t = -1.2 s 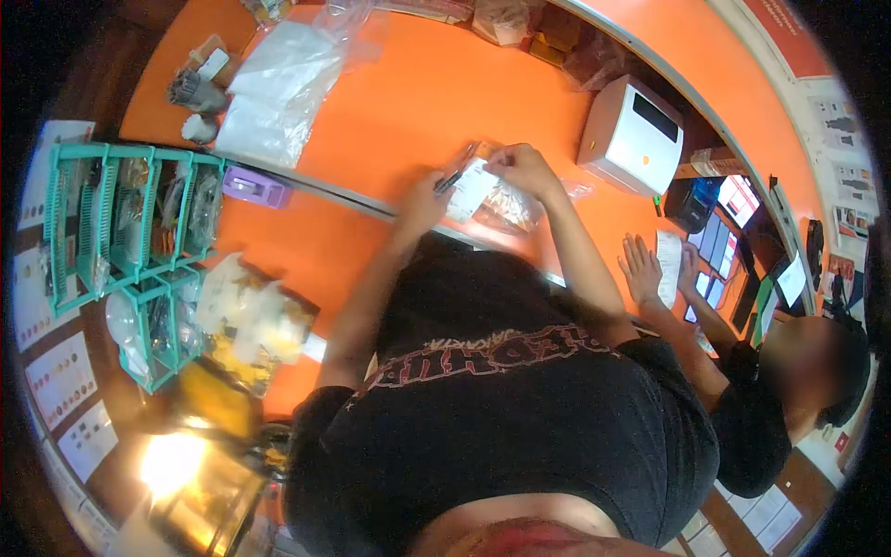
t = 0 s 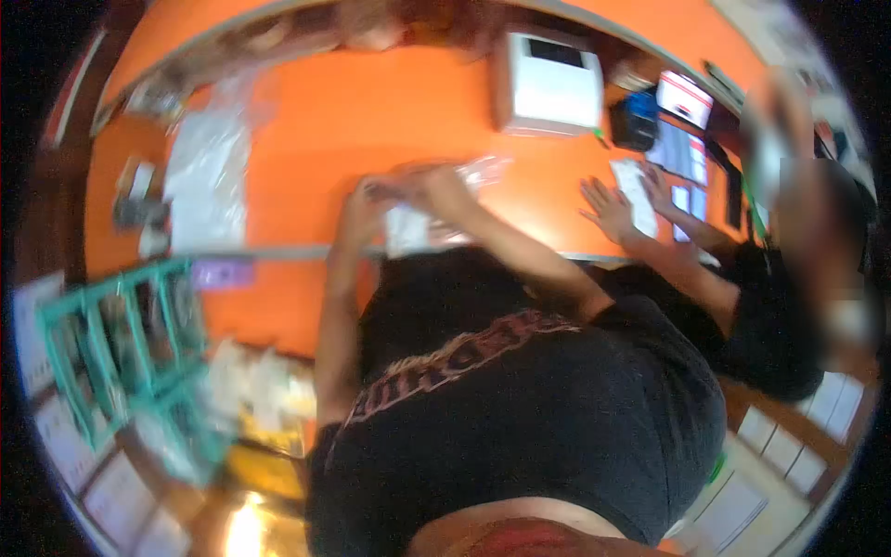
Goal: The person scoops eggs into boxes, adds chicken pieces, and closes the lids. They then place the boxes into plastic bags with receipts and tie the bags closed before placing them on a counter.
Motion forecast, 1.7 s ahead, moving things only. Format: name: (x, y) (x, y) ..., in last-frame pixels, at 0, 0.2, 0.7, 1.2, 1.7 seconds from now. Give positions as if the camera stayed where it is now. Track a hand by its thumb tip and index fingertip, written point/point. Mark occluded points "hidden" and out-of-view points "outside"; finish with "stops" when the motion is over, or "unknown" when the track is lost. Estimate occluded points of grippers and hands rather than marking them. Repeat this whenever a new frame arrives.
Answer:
small metal stapler: (381, 191) (385, 188) (385, 196) (342, 182) (348, 188)
left hand: (394, 199)/(391, 185) (397, 197)/(396, 187) (398, 199)/(392, 190) (341, 173)/(335, 177) (386, 230)/(374, 217)
right hand: (407, 194)/(400, 183) (413, 194)/(413, 183) (413, 201)/(417, 182) (409, 202)/(409, 191) (410, 210)/(406, 201)

